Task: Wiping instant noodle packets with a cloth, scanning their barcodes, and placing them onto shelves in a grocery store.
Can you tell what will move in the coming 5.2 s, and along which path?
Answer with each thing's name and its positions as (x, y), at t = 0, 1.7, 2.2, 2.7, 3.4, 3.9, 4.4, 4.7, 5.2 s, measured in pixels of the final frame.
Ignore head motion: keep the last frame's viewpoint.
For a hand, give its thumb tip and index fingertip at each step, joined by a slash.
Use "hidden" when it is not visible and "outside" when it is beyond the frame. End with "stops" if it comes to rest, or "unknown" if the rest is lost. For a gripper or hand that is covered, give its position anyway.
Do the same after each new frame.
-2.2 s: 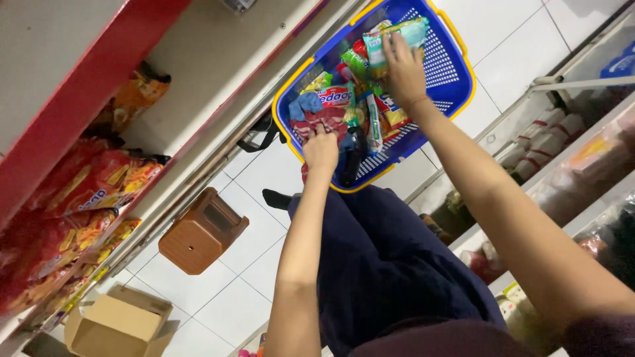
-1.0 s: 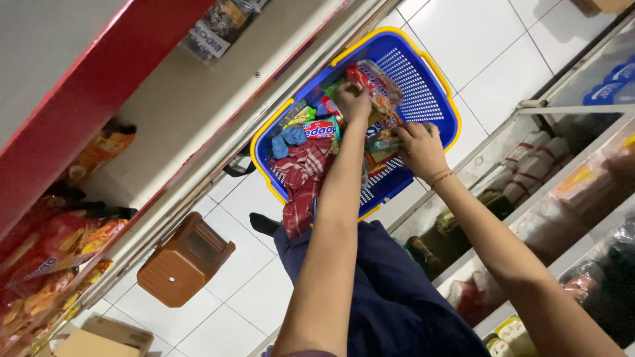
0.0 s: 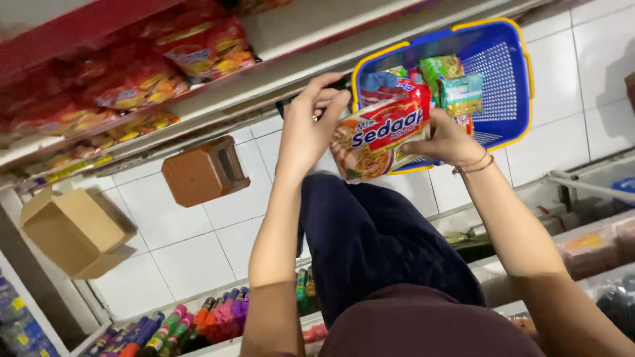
red and white Mie Sedaap noodle packet: (383, 135) outside outside outside outside hidden hidden hidden hidden
dark red checked cloth: (382, 95) (382, 95) (382, 95) (382, 95) (382, 95) (382, 95) (386, 108) (421, 131) (485, 93)
right hand: (403, 154)/(396, 123) outside outside outside outside (315, 134)/(307, 121) (424, 143)/(428, 127) (427, 119)/(431, 113) (485, 88)/(509, 70)

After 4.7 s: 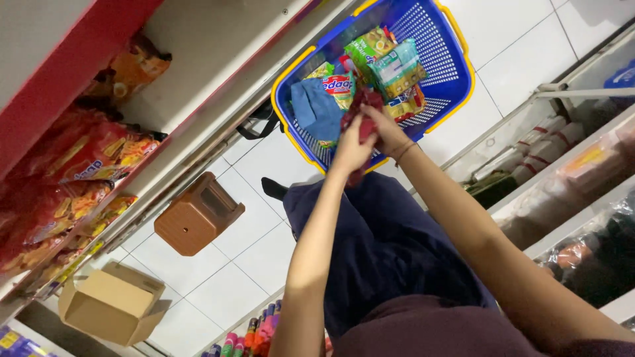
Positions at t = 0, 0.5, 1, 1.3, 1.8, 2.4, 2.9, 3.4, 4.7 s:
teal and yellow Mie Sedaap noodle packet: (337, 87) (337, 87) (307, 95) (316, 114) (322, 115) (311, 219) (263, 277) (222, 327) (276, 241)
dark red checked cloth: (363, 119) (408, 53) (361, 71) stops
blue cloth: (316, 108) (298, 106) (328, 141) (315, 180) (272, 182) (242, 262) (269, 333) outside (269, 329)
left hand: (368, 131)/(360, 109) (310, 127)/(303, 92) (311, 150)/(315, 136) (296, 176)/(308, 169) (248, 192)/(267, 166) (293, 228)/(259, 210) (322, 309)/(295, 286) (228, 325)/(152, 319) (308, 295)/(284, 284)
right hand: (360, 111)/(363, 101) (397, 64)/(413, 36) (329, 105)/(313, 85) (327, 125)/(317, 106) (330, 125)/(327, 96) (319, 180)/(314, 169) (304, 189)/(298, 199) (246, 270)/(222, 258) (322, 195)/(280, 190)

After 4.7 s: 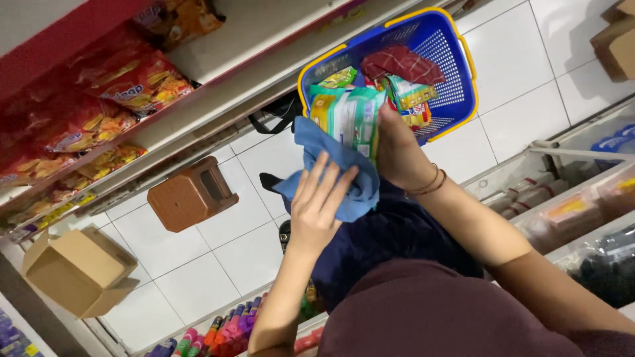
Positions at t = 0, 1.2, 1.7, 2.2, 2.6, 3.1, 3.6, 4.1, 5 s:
teal and yellow Mie Sedaap noodle packet: (347, 121) (398, 126) (417, 156) (542, 127) (527, 159) (507, 167) (511, 124) (525, 125) (390, 121)
dark red checked cloth: (402, 65) (402, 65) (402, 65) (402, 65) (402, 65) (449, 72) (502, 148) (442, 175) (436, 192)
blue cloth: (335, 174) (350, 204) (373, 139) (386, 139) (340, 98) stops
left hand: (352, 192)/(341, 165) (355, 221)/(355, 205) (385, 171)/(385, 129) (387, 164)/(403, 131) (397, 105)/(383, 82) (445, 85)/(446, 57) (461, 178)/(502, 132) (422, 201)/(441, 162) (415, 208)/(430, 188)
right hand: (387, 105)/(349, 100) (457, 83)/(414, 59) (411, 148)/(417, 121) (586, 122)/(559, 100) (563, 157)/(549, 140) (543, 164)/(526, 154) (515, 165)/(492, 146) (586, 127)/(545, 95) (429, 157)/(402, 111)

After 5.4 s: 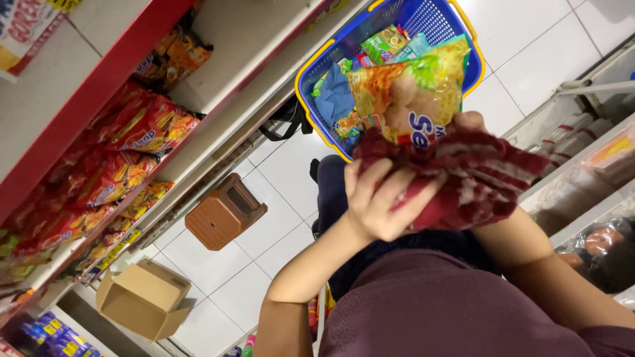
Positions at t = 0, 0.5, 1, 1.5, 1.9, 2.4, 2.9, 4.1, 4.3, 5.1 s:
teal and yellow Mie Sedaap noodle packet: (412, 101) (487, 155) (504, 138) (501, 76) (446, 68) (406, 93) (408, 77) (466, 65) (459, 87) (214, 251)
dark red checked cloth: (456, 178) (391, 57) (336, 83) stops
black handheld barcode scanner: (376, 119) (376, 119) (378, 123) (383, 118) (373, 105) (311, 81) (378, 167) (361, 100) (359, 104) (264, 202)
left hand: (425, 195)/(425, 170) (392, 79)/(385, 60) (380, 136)/(379, 114) (390, 124)/(376, 96) (409, 114)/(387, 85) (352, 122)/(327, 71) (386, 209)/(344, 130) (361, 127)/(367, 91) (363, 114)/(373, 96) (262, 268)/(210, 246)
right hand: (452, 139)/(400, 107) (527, 136)/(467, 120) (530, 139)/(486, 111) (512, 93)/(501, 71) (503, 90)/(473, 59) (520, 106)/(435, 67) (444, 74)/(420, 65) (480, 73)/(478, 52) (469, 87)/(470, 66) (241, 272)/(227, 235)

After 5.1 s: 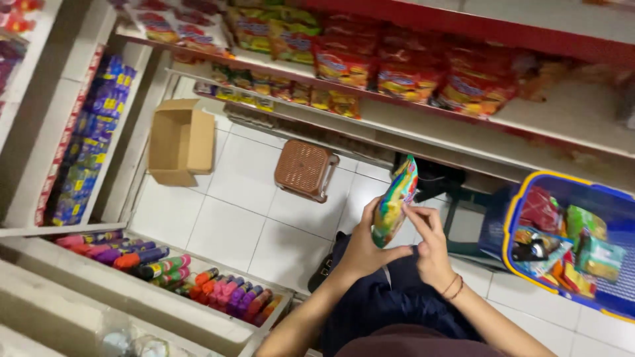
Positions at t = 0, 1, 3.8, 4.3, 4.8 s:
teal and yellow Mie Sedaap noodle packet: (395, 201) (149, 57) outside outside outside
left hand: (412, 251)/(387, 194) (117, 78)/(122, 73) outside outside outside
right hand: (423, 242)/(410, 205) (184, 67)/(178, 33) outside outside outside

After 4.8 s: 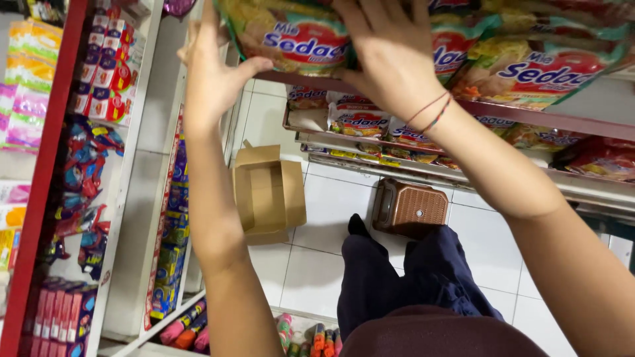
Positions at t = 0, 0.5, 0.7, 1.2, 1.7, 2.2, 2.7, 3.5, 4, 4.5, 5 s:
teal and yellow Mie Sedaap noodle packet: (290, 38) (287, 84) (287, 84) hidden hidden hidden hidden hidden hidden hidden hidden
blue cloth: hidden hidden hidden hidden hidden hidden hidden (627, 315) (604, 296) outside outside
left hand: (269, 64)/outside (277, 116)/(217, 94) (305, 176)/(276, 154) (465, 292)/(476, 278) (513, 313)/(527, 302) outside (597, 316)/(595, 307) (611, 332)/(625, 321) (598, 308)/(593, 296) outside outside
right hand: (347, 77)/(343, 10) (361, 116)/(361, 62) (431, 211)/(439, 191) (493, 307)/(500, 295) outside outside outside outside outside outside outside

